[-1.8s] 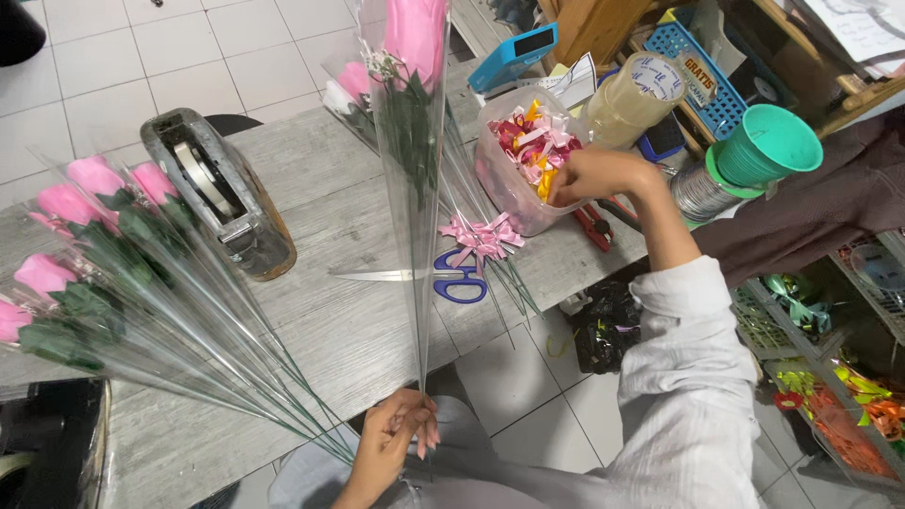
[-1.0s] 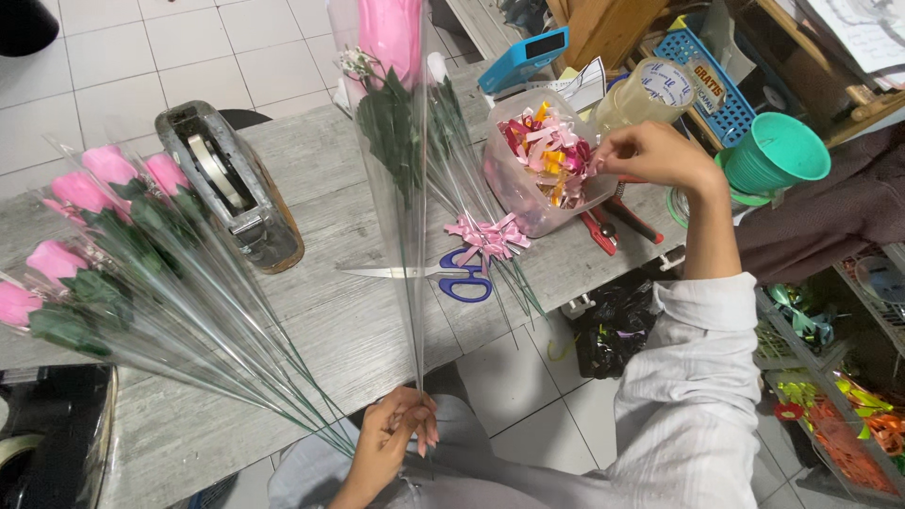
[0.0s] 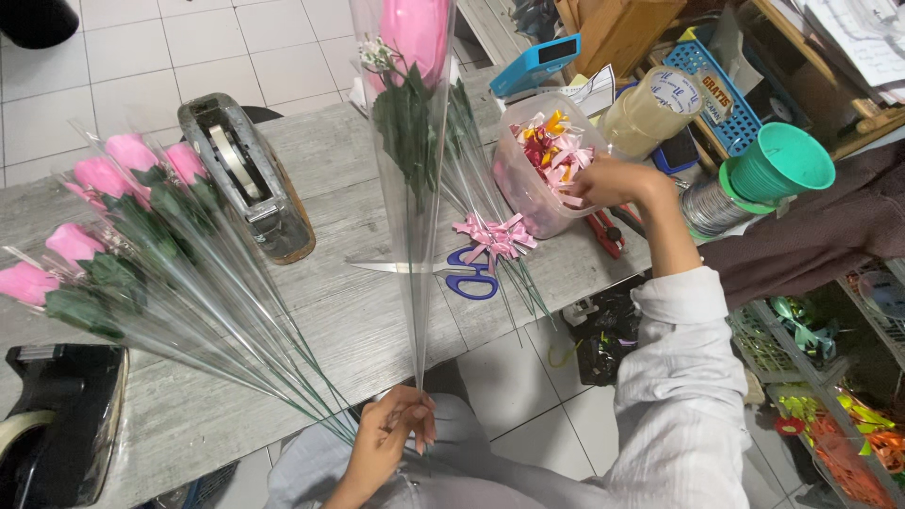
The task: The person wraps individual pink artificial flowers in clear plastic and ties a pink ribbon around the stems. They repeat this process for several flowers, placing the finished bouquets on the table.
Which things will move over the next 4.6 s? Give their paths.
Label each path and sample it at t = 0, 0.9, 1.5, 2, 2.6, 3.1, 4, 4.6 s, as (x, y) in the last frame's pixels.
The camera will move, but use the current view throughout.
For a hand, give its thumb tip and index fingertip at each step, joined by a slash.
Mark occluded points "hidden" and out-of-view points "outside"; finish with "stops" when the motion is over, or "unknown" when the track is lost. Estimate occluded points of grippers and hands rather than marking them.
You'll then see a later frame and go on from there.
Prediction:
pink rose in clear plastic sleeve: (414, 163) (383, 168) (395, 172) (394, 174) (412, 171) (414, 171) (402, 182) (352, 197)
pink ribbon bow: hidden hidden hidden hidden hidden hidden (522, 234) (496, 280)
dark blue ribbon bow: hidden hidden hidden hidden (580, 152) (595, 138) hidden hidden
left hand: (421, 405)/(433, 411) (415, 402)/(430, 406) (418, 405)/(427, 410) (416, 407)/(427, 413) (422, 404)/(432, 411) (424, 406)/(433, 412) (421, 407)/(430, 412) (395, 418)/(406, 421)
right hand: (603, 196)/(600, 200) (568, 188)/(533, 187) (568, 196)/(565, 192) (552, 197)/(554, 167) (579, 164)/(574, 164) (601, 155)/(603, 137) (535, 234)/(529, 226) (503, 276)/(505, 270)

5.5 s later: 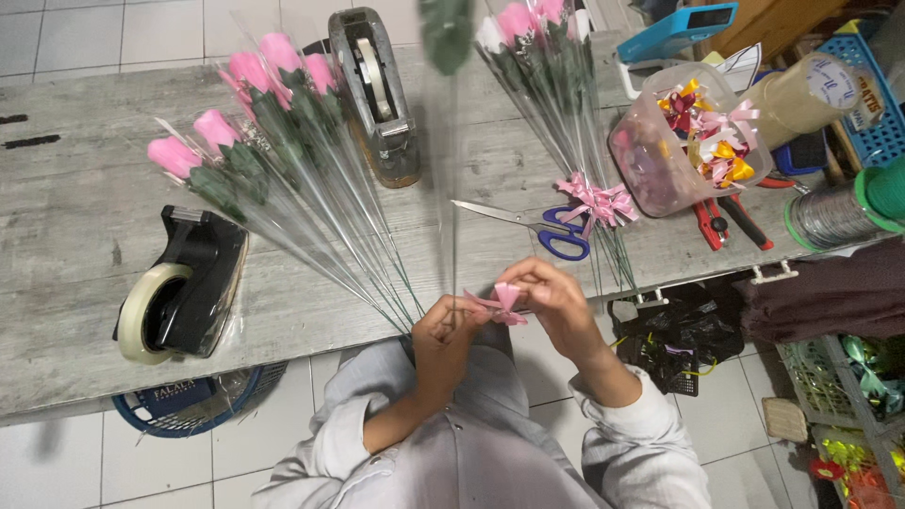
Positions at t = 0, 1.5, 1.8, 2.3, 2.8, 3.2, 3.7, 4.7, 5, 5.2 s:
pink rose in clear plastic sleeve: (448, 99) (525, 129) (513, 117) (502, 98) (472, 80) (480, 87) (422, 77) (512, 109) (510, 90) (537, 103)
pink ribbon bow: (502, 303) (513, 326) (497, 313) (479, 349) (510, 316) (481, 306) (467, 295) (427, 304) stops
left hand: (493, 309)/(488, 309) (507, 324)/(506, 319) (493, 300)/(490, 297) (468, 306)/(468, 311) (439, 297)/(463, 292) (431, 290)/(441, 297) (427, 298)/(440, 300) (438, 305)/(438, 309) (437, 300)/(433, 310) (445, 303)/(446, 313)
right hand: (538, 290)/(503, 278) (528, 323)/(517, 323) (512, 300)/(508, 311) (509, 324)/(482, 358) (537, 316)/(517, 315) (504, 305)/(496, 300) (479, 289)/(476, 286) (445, 314)/(446, 306) (444, 304)/(438, 305) (441, 313)/(437, 309)

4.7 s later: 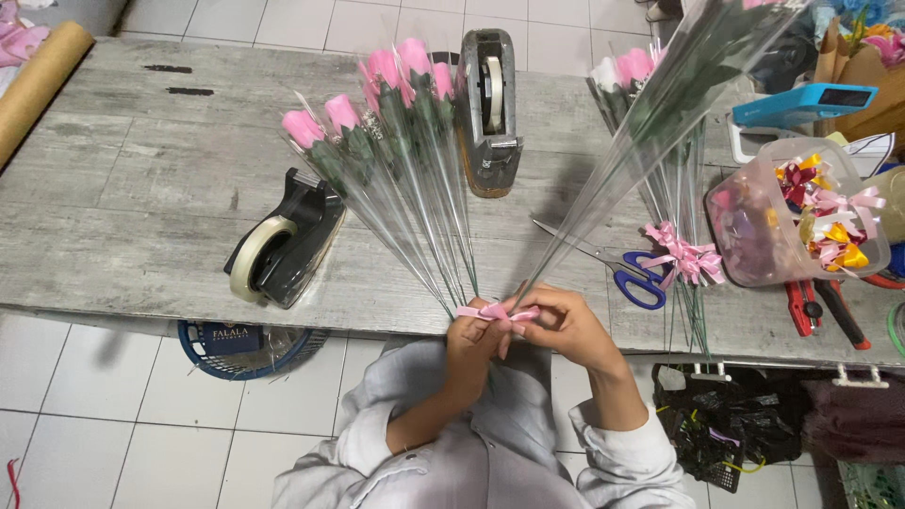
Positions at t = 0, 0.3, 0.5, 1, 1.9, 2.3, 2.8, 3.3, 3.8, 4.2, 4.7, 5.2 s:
pink rose in clear plastic sleeve: (629, 148) (633, 130) (659, 147) (698, 167) (737, 194) (713, 187) (677, 167) (756, 238) (756, 238) (676, 167) (619, 138) (634, 146)
pink ribbon bow: (498, 314) (499, 309) (504, 310) (507, 312) (505, 321) (498, 323) (490, 318) (502, 326) (512, 326) (497, 309) stops
left hand: (508, 318)/(506, 321) (507, 313)/(500, 321) (514, 318)/(512, 328) (515, 319)/(518, 340) (510, 326)/(517, 343) (501, 328)/(504, 341) (494, 322)/(492, 332) (510, 331)/(498, 348) (515, 334)/(512, 343) (495, 316)/(495, 330) stops
right hand: (514, 327)/(516, 320) (520, 316)/(512, 317) (518, 324)/(513, 319) (521, 328)/(528, 322) (526, 333)/(518, 330) (521, 326)/(513, 325) (514, 326)/(506, 326) (525, 336)/(515, 326) (524, 341)/(526, 339) (512, 318)/(505, 315) (507, 324)/(506, 323) (515, 324)/(515, 320)

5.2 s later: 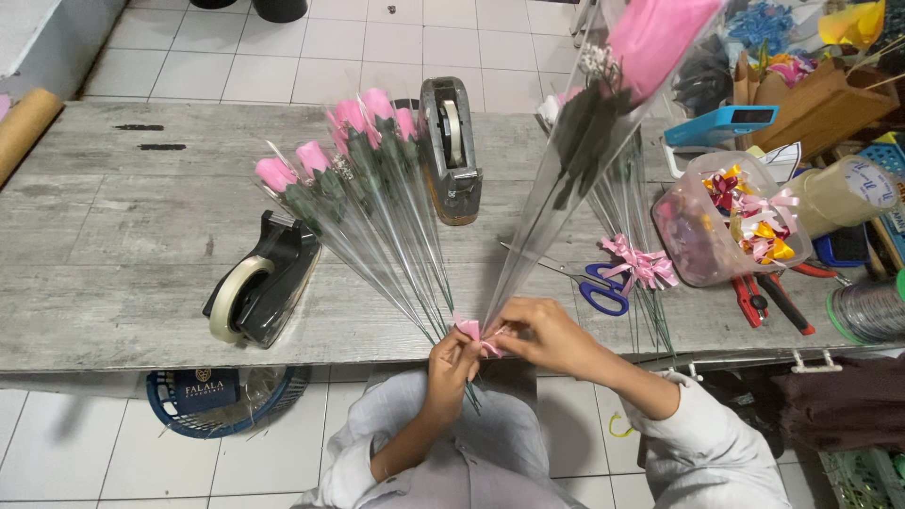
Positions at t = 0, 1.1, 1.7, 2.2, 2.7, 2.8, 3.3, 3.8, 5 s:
pink rose in clear plastic sleeve: (577, 173) (596, 177) (517, 173) (511, 175) (527, 180) (535, 181) (615, 213) (694, 251) (534, 157)
pink ribbon bow: (475, 336) (487, 347) (472, 348) (466, 345) (467, 347) (465, 347) (475, 357) (488, 353) (472, 345)
left hand: (476, 340)/(473, 354) (484, 346)/(490, 355) (476, 348)/(475, 353) (471, 346)/(470, 352) (470, 354)/(471, 344) (469, 355)/(470, 341) (487, 360)/(484, 360) (486, 355)/(480, 364) (472, 338)/(474, 353)
right hand: (490, 342)/(489, 338) (495, 346)/(489, 347) (484, 352)/(480, 347) (488, 347)/(485, 343) (485, 358)/(496, 360) (482, 360)/(490, 362) (479, 352)/(478, 345) (498, 357)/(495, 349) (475, 343)/(475, 335)

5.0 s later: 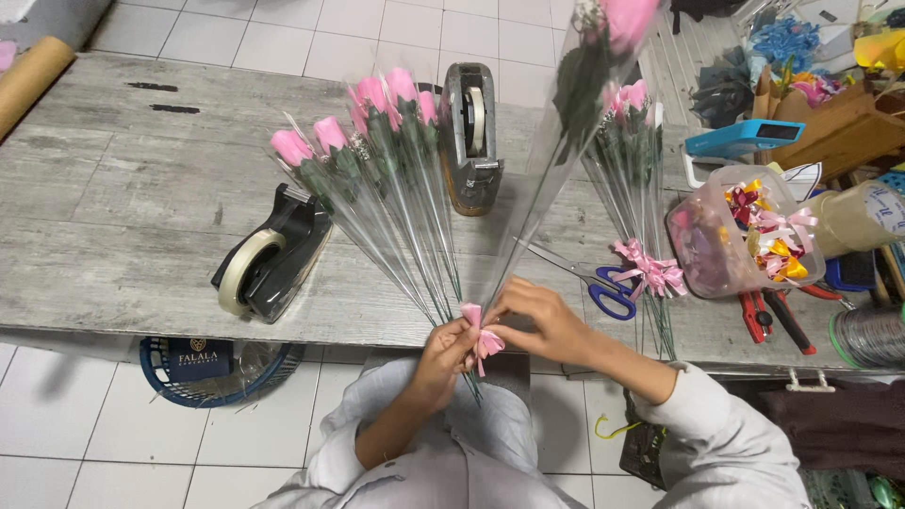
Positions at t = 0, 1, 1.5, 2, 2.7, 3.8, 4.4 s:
pink rose in clear plastic sleeve: (561, 148) (659, 194) (640, 191) (589, 168) (669, 224) (555, 153) (554, 151)
left hand: (479, 327)/(480, 342) (501, 344)/(498, 328) (486, 336)/(482, 332) (477, 328)/(476, 327) (486, 342)/(480, 338) (467, 323)/(466, 324) (473, 317)/(471, 316)
right hand: (486, 332)/(486, 324) (498, 336)/(498, 336) (491, 339)/(489, 330) (492, 342)/(496, 343) (490, 346)/(490, 343) (479, 329)/(477, 321) (485, 325)/(484, 325)

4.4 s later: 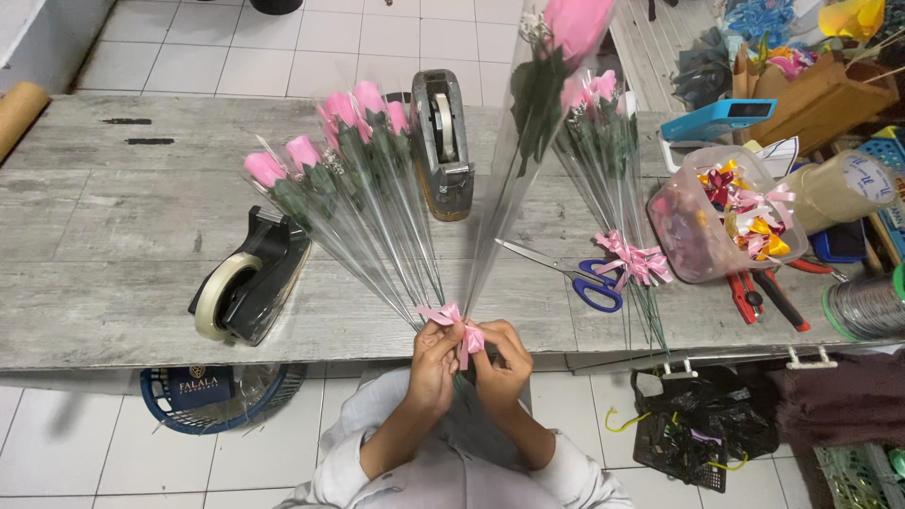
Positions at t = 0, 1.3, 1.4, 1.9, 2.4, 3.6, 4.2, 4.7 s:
pink rose in clear plastic sleeve: (523, 153) (554, 162) (560, 162) (670, 157) (638, 186) stops
pink ribbon bow: (460, 328) (527, 334) (550, 330) (676, 269) (643, 262) stops
pink rose in clear plastic sleeve: (400, 191) (400, 191) (400, 191) (400, 191) (400, 191) (322, 127) (631, 149) (620, 145)
left hand: (461, 323)/(459, 323) (531, 342)/(532, 331) (540, 342)/(540, 332) (453, 321)/(437, 313) (449, 309)/(439, 320) (482, 324)/(473, 316) (597, 349)/(599, 358) (589, 326)/(601, 319)
right hand: (469, 332)/(467, 332) (526, 351)/(535, 350) (552, 344)/(553, 340) (676, 277)/(681, 270) (647, 282)/(649, 272) (586, 336)/(582, 327) (833, 230)/(829, 225) (765, 218)/(734, 210)

